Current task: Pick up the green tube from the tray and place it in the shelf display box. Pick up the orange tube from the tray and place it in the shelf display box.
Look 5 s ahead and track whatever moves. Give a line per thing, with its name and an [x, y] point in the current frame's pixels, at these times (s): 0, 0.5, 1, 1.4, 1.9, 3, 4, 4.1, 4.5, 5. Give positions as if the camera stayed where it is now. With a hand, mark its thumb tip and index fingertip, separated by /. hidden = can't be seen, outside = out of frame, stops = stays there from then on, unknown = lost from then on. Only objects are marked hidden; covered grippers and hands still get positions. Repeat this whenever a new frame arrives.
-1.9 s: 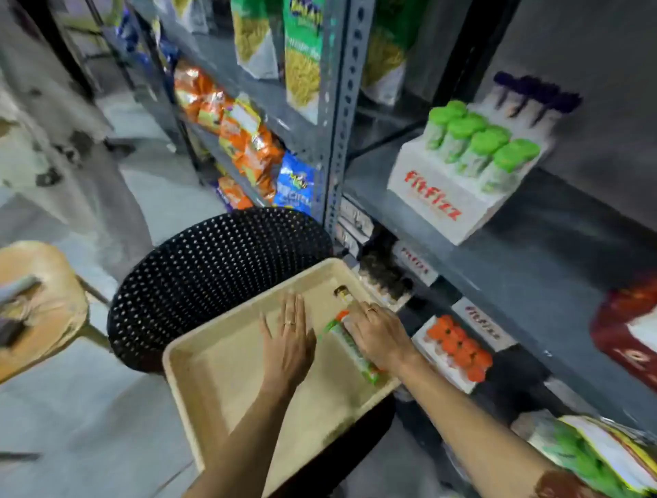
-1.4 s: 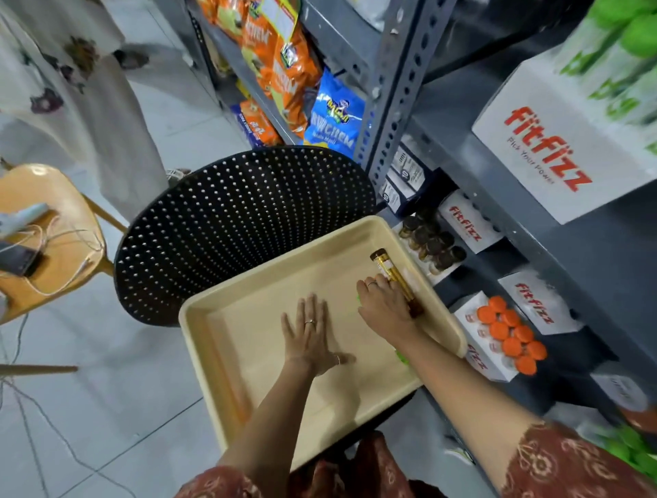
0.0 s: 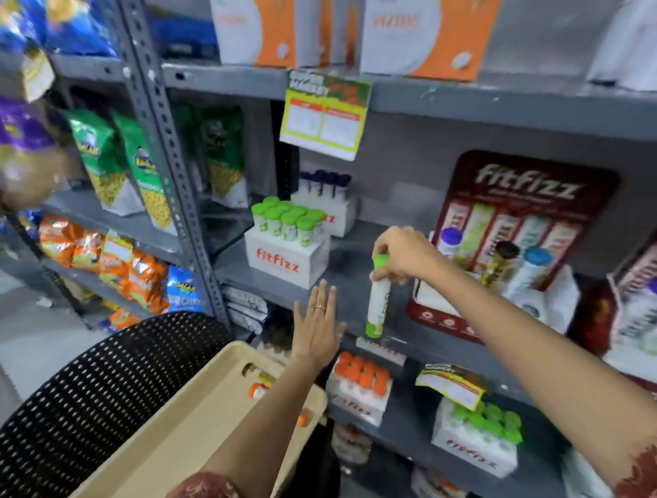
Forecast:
white tube with green cap: [378, 298] [451, 263] [472, 262] [475, 260] [467, 261] [463, 268] stops
white tube with orange cap: [275, 404] [275, 404] [275, 404] [275, 404] [275, 404] [275, 404] [275, 404] [275, 404] [266, 406] [271, 370]
left hand: [342, 318]/[330, 283] [402, 317]/[386, 290] [402, 316]/[387, 291] [403, 317]/[388, 291] [403, 317]/[387, 291] [383, 306]/[371, 287] [239, 441]/[212, 412] [242, 450]/[213, 419] [253, 451]/[216, 424] [255, 435]/[222, 410]
right hand: [370, 280]/[378, 271] [480, 246]/[463, 242] [469, 242]/[463, 222] [489, 247]/[469, 225] [492, 239]/[450, 211] [462, 249]/[432, 228] [254, 383]/[252, 372] [253, 387]/[253, 380] [271, 422]/[268, 406] [260, 374]/[267, 352]

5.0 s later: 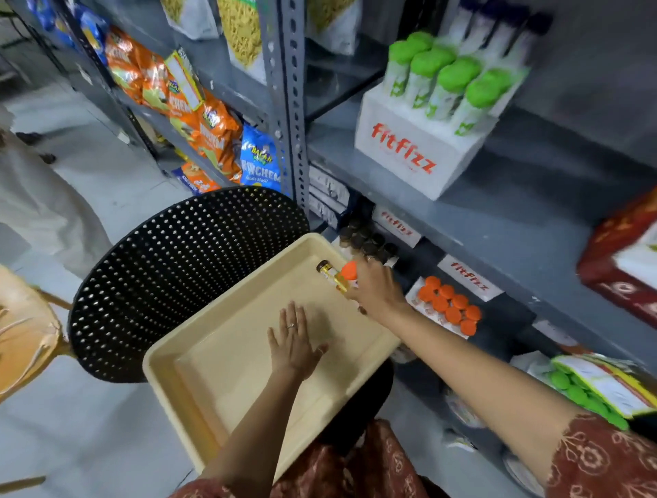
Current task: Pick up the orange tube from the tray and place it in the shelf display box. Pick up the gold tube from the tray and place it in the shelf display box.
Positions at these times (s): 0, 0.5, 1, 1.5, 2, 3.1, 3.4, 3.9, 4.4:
white tube with orange cap: [355, 281] [543, 235] outside outside outside outside stops
left hand: [327, 339]/[296, 304] [464, 289]/[435, 221] [601, 321]/[571, 236] [606, 319]/[565, 246] [602, 318]/[563, 247] [392, 272]/[375, 258] [325, 299]/[308, 275] [319, 335]/[290, 301] [319, 333]/[290, 302]
right hand: [347, 286]/[357, 263] [577, 227]/[590, 212] outside outside outside [504, 245]/[507, 206] [374, 253]/[371, 250] [329, 281]/[326, 284] [326, 291]/[324, 286]

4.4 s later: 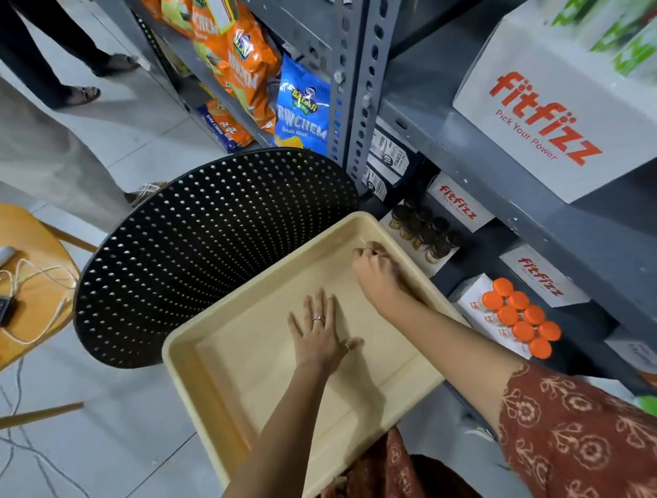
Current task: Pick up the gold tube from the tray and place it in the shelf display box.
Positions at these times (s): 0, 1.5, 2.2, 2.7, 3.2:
left hand: [360, 332]/[328, 291] outside outside outside outside

